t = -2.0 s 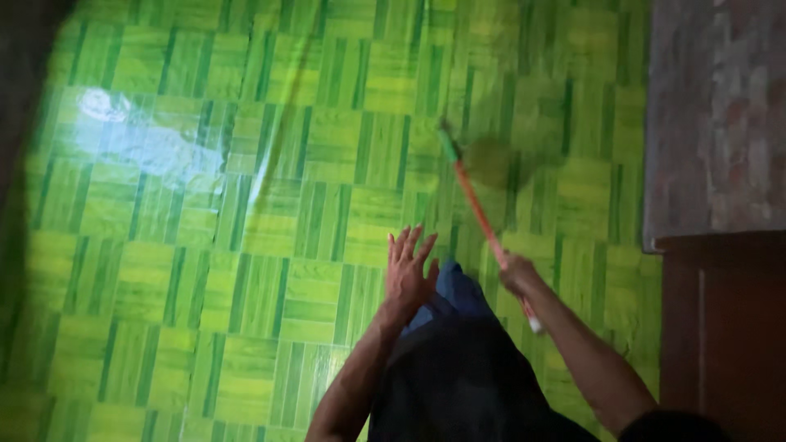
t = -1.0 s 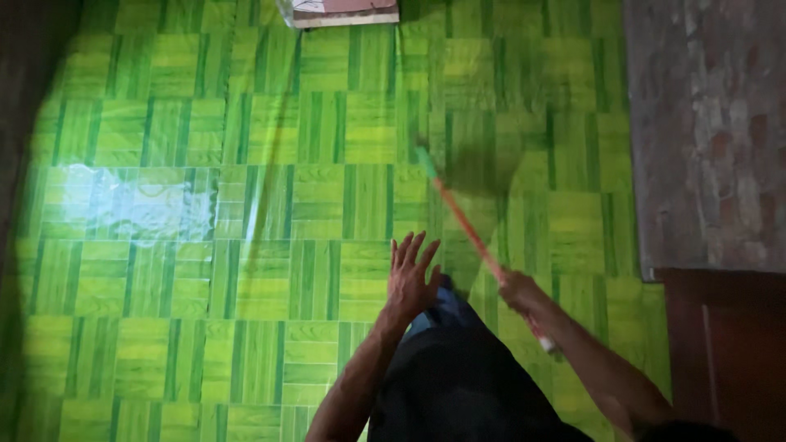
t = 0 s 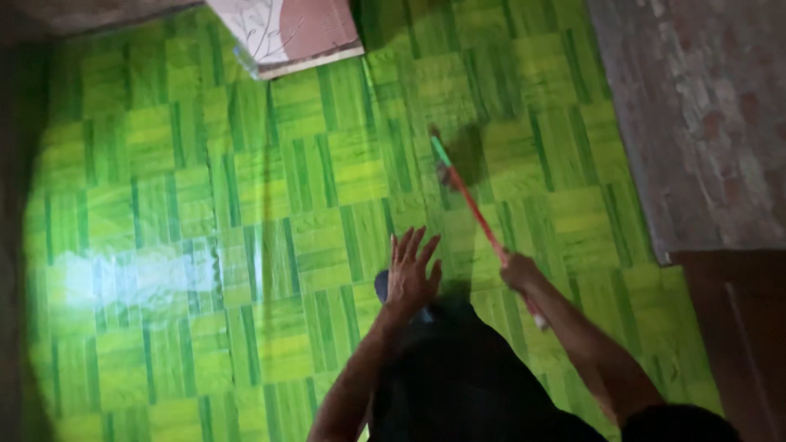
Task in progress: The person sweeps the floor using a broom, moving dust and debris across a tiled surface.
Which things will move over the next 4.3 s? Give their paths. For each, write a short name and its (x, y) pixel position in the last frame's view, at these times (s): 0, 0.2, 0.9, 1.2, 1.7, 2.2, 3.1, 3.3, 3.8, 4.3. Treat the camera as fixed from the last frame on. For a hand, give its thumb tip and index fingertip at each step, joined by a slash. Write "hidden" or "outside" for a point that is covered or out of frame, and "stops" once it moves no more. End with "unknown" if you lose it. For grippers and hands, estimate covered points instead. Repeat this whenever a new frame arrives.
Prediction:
broom with red handle and green head: (479, 217) (455, 248) (469, 196) (520, 252) (487, 355) (488, 260) (538, 334) (514, 267) (531, 224) (482, 219)
left hand: (438, 263)/(437, 235) (425, 247)/(426, 219) (395, 229)/(405, 204) (420, 238)/(435, 217) (468, 250)/(491, 234) (501, 246)/(526, 230) (550, 240)/(581, 233) (551, 217)/(582, 211) (544, 175)/(576, 168) (532, 152)/(562, 144)
right hand: (503, 268)/(497, 246) (491, 301)/(485, 280) (463, 261)/(469, 246) (482, 311)/(503, 302) (468, 378)/(473, 380) (479, 277)/(476, 278) (504, 335)/(506, 343) (483, 281)/(490, 281) (477, 251)/(501, 249) (459, 239)/(462, 237)

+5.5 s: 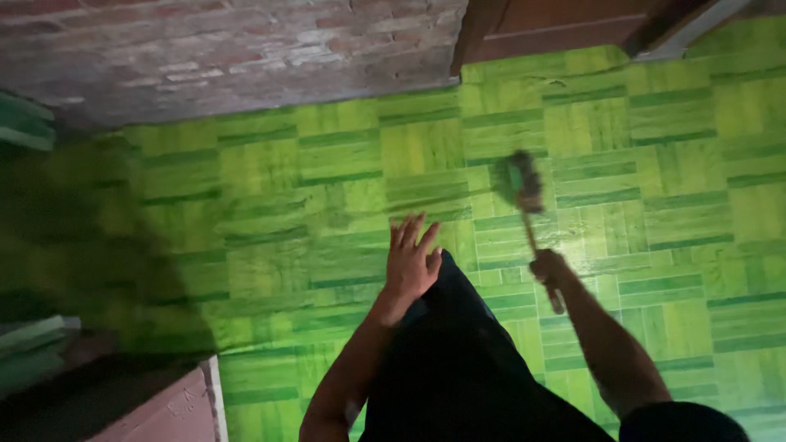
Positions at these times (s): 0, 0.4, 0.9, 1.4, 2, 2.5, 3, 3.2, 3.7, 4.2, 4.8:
broom with red handle and green head: (529, 231) (386, 216) (514, 189) (523, 181) (479, 171) (507, 130) (369, 137) (383, 132) (387, 168) (344, 119) (299, 87)
left hand: (438, 249)/(436, 222) (446, 220)/(442, 192) (458, 204)/(454, 175) (480, 198)/(477, 169) (459, 183)/(454, 155) (422, 155)/(414, 127) (376, 141)/(365, 115) (363, 138)/(351, 111) (336, 138)/(322, 115) (303, 128)/(283, 110) (279, 88)/(253, 68)
right hand: (530, 266)/(533, 240) (425, 260)/(418, 249) (539, 253)/(536, 220) (529, 216)/(531, 211) (518, 230)/(510, 203) (503, 161)/(510, 157) (399, 166)/(388, 149) (429, 168)/(413, 148) (409, 181)/(403, 174) (397, 142)/(382, 127) (354, 94)/(337, 87)

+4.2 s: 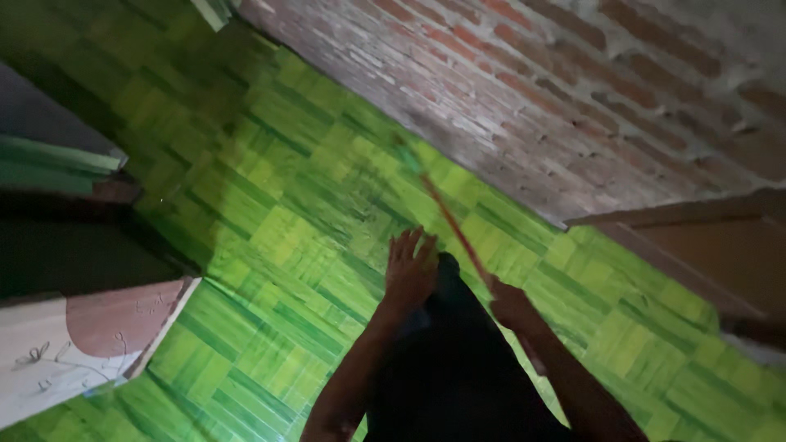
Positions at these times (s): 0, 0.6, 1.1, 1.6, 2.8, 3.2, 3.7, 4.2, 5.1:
broom with red handle and green head: (464, 242) (451, 188) (408, 185) (487, 214) (431, 278) (351, 233) (402, 278) (347, 217) (325, 332)
left hand: (436, 260)/(434, 236) (444, 215)/(439, 187) (428, 221)/(417, 197) (417, 227)/(403, 204) (372, 283)/(354, 262) (356, 295)/(334, 278) (345, 255)/(318, 244) (336, 257)/(307, 253) (285, 281)/(258, 274)
right hand: (491, 302)/(488, 274) (489, 234)/(480, 212) (442, 210)/(431, 195) (512, 245)/(509, 237) (458, 285)/(460, 289) (381, 252)/(379, 248) (435, 264)/(424, 260) (384, 194)/(371, 200) (368, 289)/(357, 294)

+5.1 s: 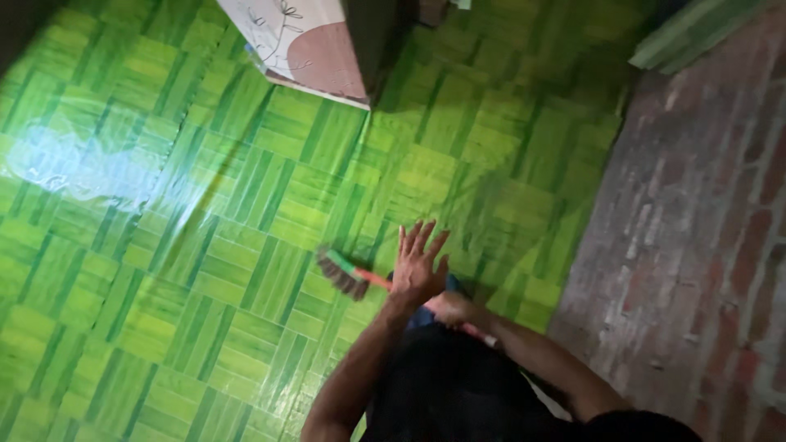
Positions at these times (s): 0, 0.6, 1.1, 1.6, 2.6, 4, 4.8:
broom with red handle and green head: (383, 284) (459, 212) (346, 270) (425, 152) (475, 130) (421, 132) (407, 80)
left hand: (445, 259)/(447, 232) (392, 245)/(390, 217) (391, 228)/(391, 201) (392, 173)/(391, 144) (430, 94)/(432, 63) (386, 26)/(401, 1) (406, 13)/outside
right hand: (439, 320)/(426, 304) (477, 260)/(478, 243) (401, 299)/(395, 293) (442, 188)/(439, 183) (491, 159)/(490, 154) (421, 163)/(427, 156) (399, 88)/(405, 83)

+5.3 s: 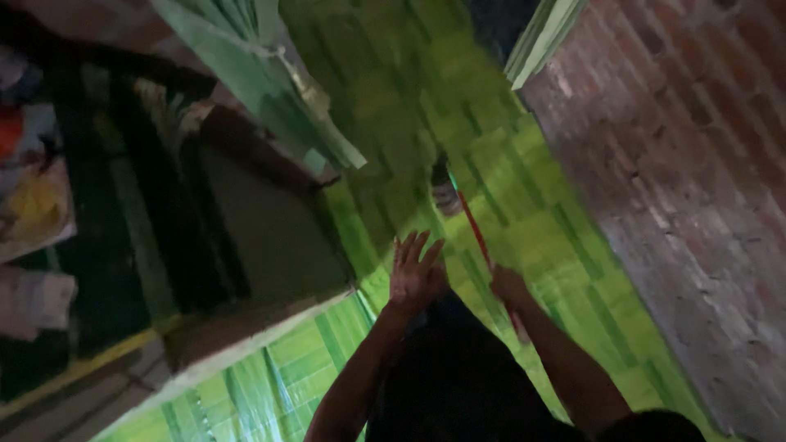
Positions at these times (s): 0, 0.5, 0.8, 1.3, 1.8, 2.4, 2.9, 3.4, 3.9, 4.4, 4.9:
broom with red handle and green head: (479, 238) (420, 220) (488, 210) (474, 234) (485, 166) (455, 231) (460, 235) (474, 277) (461, 219) (505, 221) (474, 84)
left hand: (438, 267)/(440, 241) (482, 223)/(489, 197) (486, 208)/(498, 185) (487, 174)/(502, 151) (468, 148)/(484, 135) (473, 158)/(492, 146) (474, 167)/(495, 151) (492, 196)/(514, 182) (498, 180)/(518, 165) (514, 126)/(537, 114) (522, 95)/(545, 86)
right hand: (487, 282)/(490, 272) (452, 264)/(446, 261) (490, 246)/(492, 246) (475, 252)/(470, 258) (469, 190)/(466, 191) (442, 258)/(438, 261) (445, 257)/(453, 250) (453, 309)/(462, 305) (445, 223)/(453, 215) (476, 241)/(479, 243) (468, 132)/(470, 127)

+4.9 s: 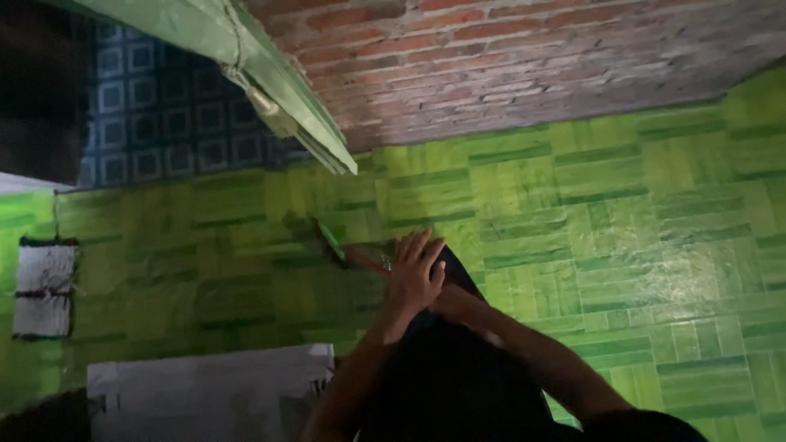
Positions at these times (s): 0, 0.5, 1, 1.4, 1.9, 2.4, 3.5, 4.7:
broom with red handle and green head: (381, 269) (454, 198) (483, 237) (491, 176) (516, 203) (459, 198) (509, 172) (559, 265)
left hand: (441, 264)/(440, 238) (427, 225)/(426, 200) (482, 177)/(490, 154) (495, 167)/(506, 144) (502, 143)/(523, 123) (483, 128)/(507, 115) (491, 155)/(519, 143) (512, 201)/(541, 196)
right hand: (431, 297)/(423, 287) (472, 222)/(469, 226) (499, 264)/(492, 262) (500, 202)/(493, 202) (498, 231)/(498, 233) (445, 211)/(444, 206) (488, 191)/(490, 190) (518, 275)/(523, 279)

